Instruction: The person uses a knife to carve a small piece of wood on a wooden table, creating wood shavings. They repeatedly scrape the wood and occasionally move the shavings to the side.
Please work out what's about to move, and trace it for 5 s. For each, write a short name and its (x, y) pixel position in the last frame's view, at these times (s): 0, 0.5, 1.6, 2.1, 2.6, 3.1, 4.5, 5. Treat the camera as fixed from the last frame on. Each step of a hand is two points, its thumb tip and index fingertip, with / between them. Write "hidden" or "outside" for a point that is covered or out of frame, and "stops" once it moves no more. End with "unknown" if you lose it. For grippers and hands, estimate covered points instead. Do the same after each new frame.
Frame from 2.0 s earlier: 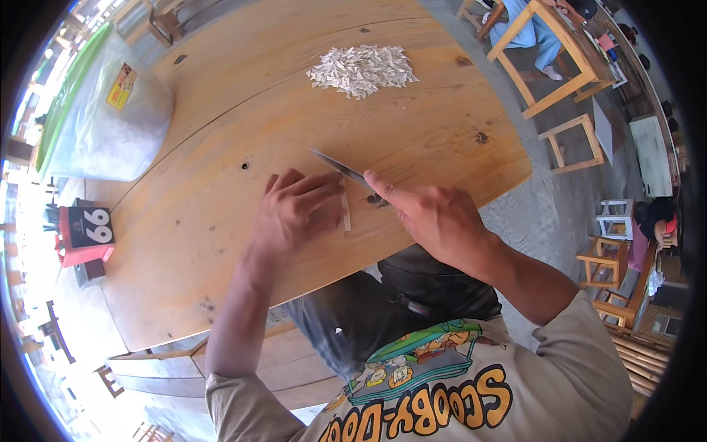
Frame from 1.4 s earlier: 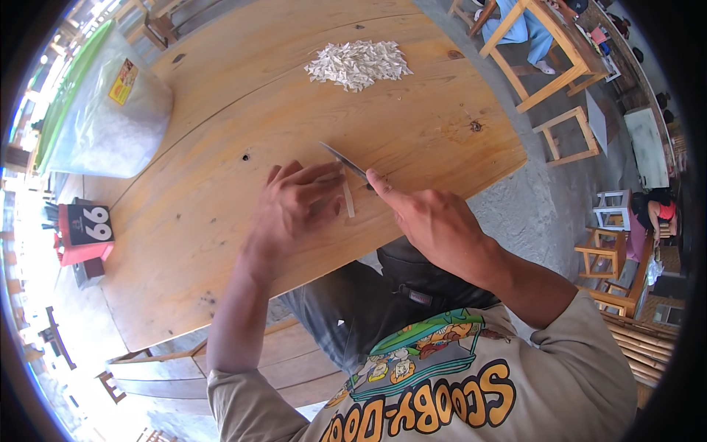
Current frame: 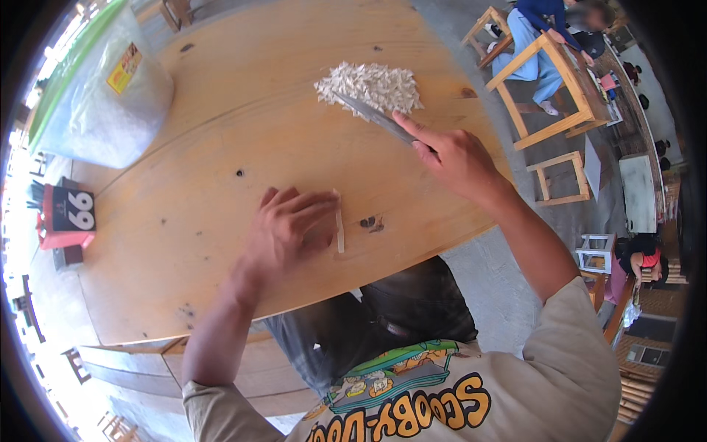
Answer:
steel kitchen knife: (379, 118) (364, 196) (365, 185) (368, 148) (361, 154) (352, 200) (375, 197) (369, 196)
left hand: (321, 238)/(336, 209) (328, 240)/(336, 220) (325, 241)/(336, 219) (325, 243)/(336, 218) (329, 250)/(335, 219) (337, 248)/(340, 217) (330, 242)/(342, 214) (328, 245)/(340, 223)
right hand: (417, 148)/(392, 116) (419, 212)/(382, 192) (425, 200)/(384, 183) (418, 167)/(383, 143) (407, 183)/(380, 149) (400, 240)/(373, 198) (417, 233)/(394, 194) (415, 228)/(387, 194)

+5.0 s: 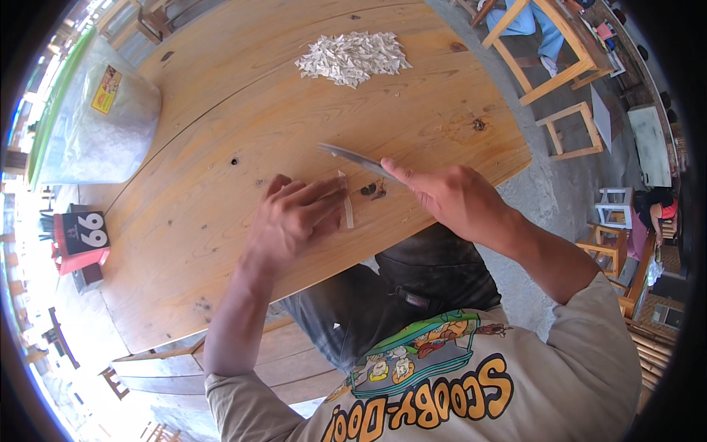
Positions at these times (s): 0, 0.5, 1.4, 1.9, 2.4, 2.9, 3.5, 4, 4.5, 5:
steel kitchen knife: (369, 165) (374, 95) (366, 171) (365, 170) (366, 165) (368, 149) (367, 81) (364, 177) (368, 188) (361, 163)
left hand: (334, 219)/(342, 196) (341, 223)/(340, 205) (335, 218)/(344, 196) (334, 218)/(344, 196) (338, 217)/(343, 193) (339, 219)/(343, 195) (339, 217)/(343, 197) (350, 217)/(347, 200) stops
right hand: (422, 191)/(387, 160) (418, 125)/(387, 93) (429, 180)/(383, 165) (425, 173)/(381, 164) (430, 172)/(385, 158) (420, 157)/(379, 141) (419, 96)/(376, 77) (420, 212)/(383, 177) (422, 229)/(391, 189) (412, 204)/(379, 165)

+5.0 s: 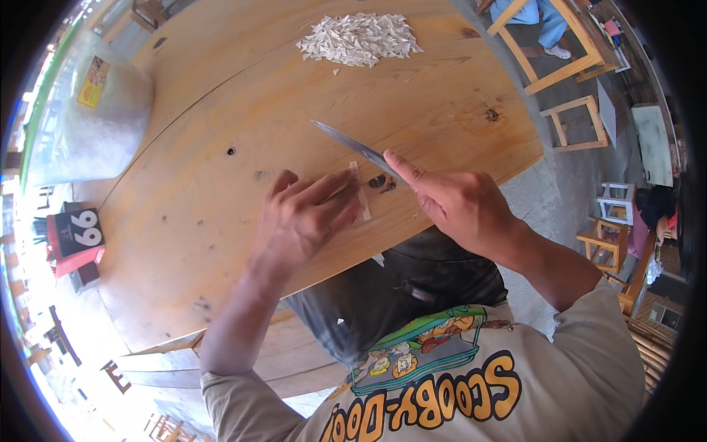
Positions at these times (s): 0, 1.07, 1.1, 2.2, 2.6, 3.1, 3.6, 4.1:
steel kitchen knife: (367, 152) (358, 99) (359, 115) (370, 168) (376, 163) (374, 90) (382, 136) (376, 177)
right hand: (421, 196)/(387, 155) (419, 118)/(374, 95) (423, 127)/(375, 106) (432, 167)/(386, 153) (440, 174)/(396, 155) (431, 107)/(392, 83) (436, 150)/(400, 129) (431, 198)/(396, 172)

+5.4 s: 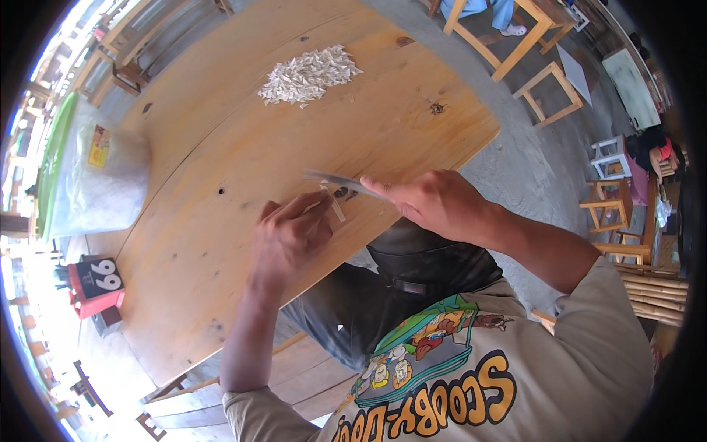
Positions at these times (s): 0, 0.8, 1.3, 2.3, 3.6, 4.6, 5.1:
steel kitchen knife: (349, 183) (329, 127) (355, 126) (353, 178) (353, 166) (331, 132) (336, 187)
left hand: (321, 223)/(330, 202) (342, 219)/(333, 199) (338, 215)/(332, 203) (337, 219)/(334, 202) (330, 221)/(332, 206) (342, 215)/(336, 203) (341, 215)/(335, 205)
right hand: (402, 203)/(367, 178) (366, 134)/(339, 118) (385, 144)/(362, 121) (405, 172)/(365, 167) (397, 160)/(357, 155) (383, 138)/(342, 127) (394, 194)/(355, 178)

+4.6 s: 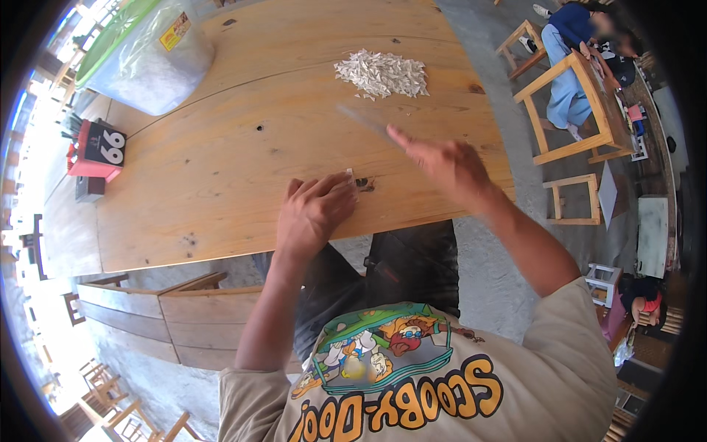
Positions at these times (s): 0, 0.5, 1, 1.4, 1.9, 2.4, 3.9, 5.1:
steel kitchen knife: (378, 129) (359, 176) (361, 176) (368, 177) (380, 102) (364, 168) (376, 172) (393, 106)
right hand: (417, 158)/(390, 130) (403, 208)/(378, 177) (404, 206)/(382, 176) (407, 204)/(384, 174) (410, 128)/(388, 101) (408, 185)/(378, 166) (414, 187)/(386, 164) (421, 122)/(402, 102)

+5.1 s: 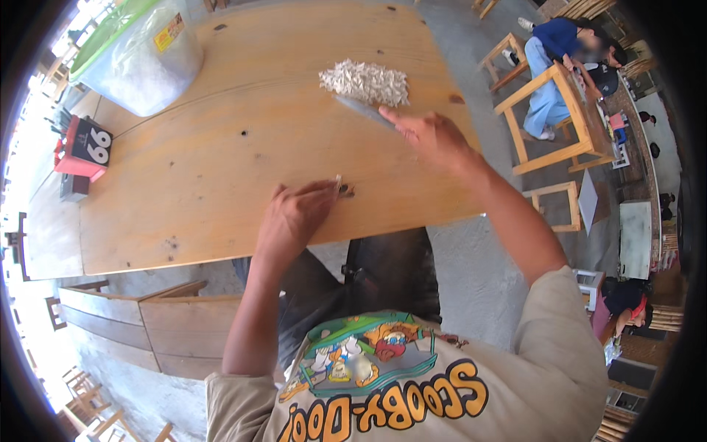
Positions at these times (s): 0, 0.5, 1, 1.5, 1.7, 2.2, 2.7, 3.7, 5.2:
steel kitchen knife: (373, 115) (352, 182) (346, 183) (346, 183) (361, 175) (365, 147) (352, 154) (351, 178) (353, 176)
right hand: (400, 131)/(382, 111) (384, 208)/(366, 178) (387, 215)/(362, 184) (385, 210)/(362, 179) (390, 200)/(373, 171) (391, 169)/(376, 143) (389, 171)/(364, 148) (395, 198)/(364, 175) (387, 189)/(361, 169)

